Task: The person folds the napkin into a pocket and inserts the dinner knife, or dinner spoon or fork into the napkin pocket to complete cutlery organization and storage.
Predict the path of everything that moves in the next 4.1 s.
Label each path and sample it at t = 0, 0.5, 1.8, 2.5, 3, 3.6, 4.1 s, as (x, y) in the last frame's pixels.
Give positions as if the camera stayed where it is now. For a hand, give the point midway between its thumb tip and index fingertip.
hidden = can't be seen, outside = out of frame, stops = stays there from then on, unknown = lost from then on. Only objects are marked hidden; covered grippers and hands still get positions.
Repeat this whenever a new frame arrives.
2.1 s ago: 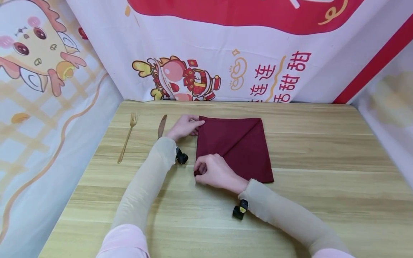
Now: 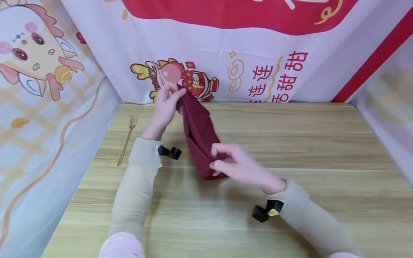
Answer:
burgundy cloth napkin: (201, 136) (189, 146) (228, 151) (232, 153) stops
left hand: (179, 91) (183, 85) (232, 118) (215, 112) (203, 120) (201, 119) (198, 121)
right hand: (211, 164) (210, 164) (253, 176) (268, 159) (258, 123) (255, 120) (256, 127)

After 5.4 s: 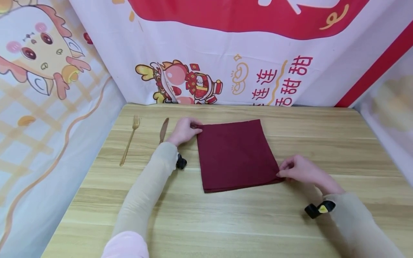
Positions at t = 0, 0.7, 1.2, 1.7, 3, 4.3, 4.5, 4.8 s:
burgundy cloth napkin: (237, 156) (241, 150) (238, 149) (237, 148) (238, 148) (237, 145) stops
left hand: (199, 127) (197, 145) (196, 158) (198, 170) (208, 172) (205, 161) (204, 159) (204, 158)
right hand: (274, 174) (279, 140) (269, 126) (262, 120) (262, 143) (260, 174) (259, 174) (260, 169)

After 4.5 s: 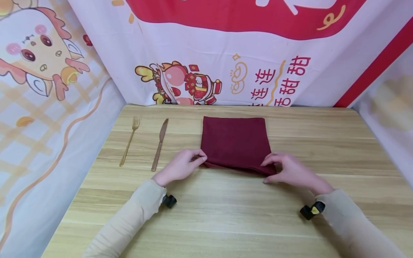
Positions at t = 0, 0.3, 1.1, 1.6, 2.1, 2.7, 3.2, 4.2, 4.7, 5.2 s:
left hand: (204, 159) (203, 158) (206, 166) (205, 161) (203, 160) (203, 152) (204, 149) (200, 156) (198, 154) (197, 152)
right hand: (258, 174) (260, 168) (260, 159) (264, 156) (267, 159) (265, 153) (260, 149) (261, 154) (262, 153) (258, 151)

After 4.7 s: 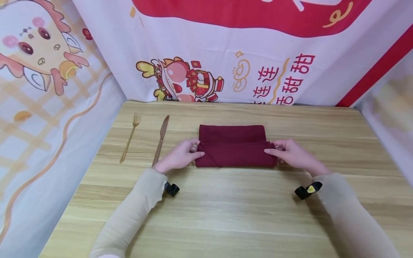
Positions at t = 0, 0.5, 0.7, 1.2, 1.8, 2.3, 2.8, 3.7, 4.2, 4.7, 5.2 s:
left hand: (199, 152) (199, 150) (199, 147) (203, 155) (202, 155) (201, 135) (204, 123) (204, 131) (205, 131) (205, 127) (203, 128)
right hand: (263, 152) (260, 149) (260, 145) (261, 154) (261, 155) (262, 138) (253, 124) (252, 134) (254, 135) (255, 132) (259, 130)

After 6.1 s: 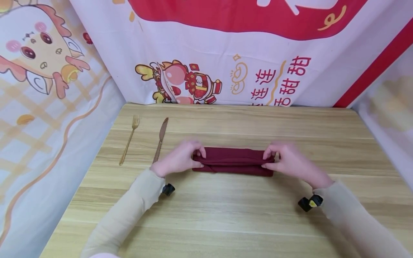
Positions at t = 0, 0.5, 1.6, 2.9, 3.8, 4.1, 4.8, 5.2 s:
burgundy cloth napkin: (233, 161) (233, 163) (236, 148) stops
left hand: (201, 162) (200, 170) (207, 155) (197, 155) (197, 152) (202, 151) stops
right hand: (260, 164) (259, 176) (264, 155) (217, 154) (210, 147) (212, 138) (212, 138) (211, 148)

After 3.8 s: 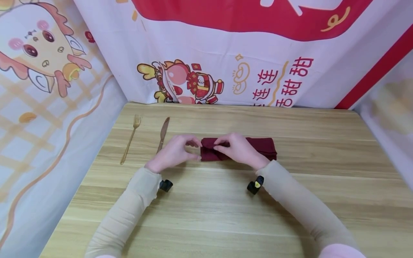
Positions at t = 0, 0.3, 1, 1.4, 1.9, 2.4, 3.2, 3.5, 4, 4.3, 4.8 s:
left hand: (198, 152) (203, 150) (207, 151) (205, 153) (203, 155) (204, 157) (206, 145) (209, 146) (217, 156) (216, 156) (221, 157)
right hand: (211, 147) (214, 138) (213, 138) (212, 148) (212, 151) (210, 153) (226, 152) (232, 154) (259, 153) (261, 157) (262, 159)

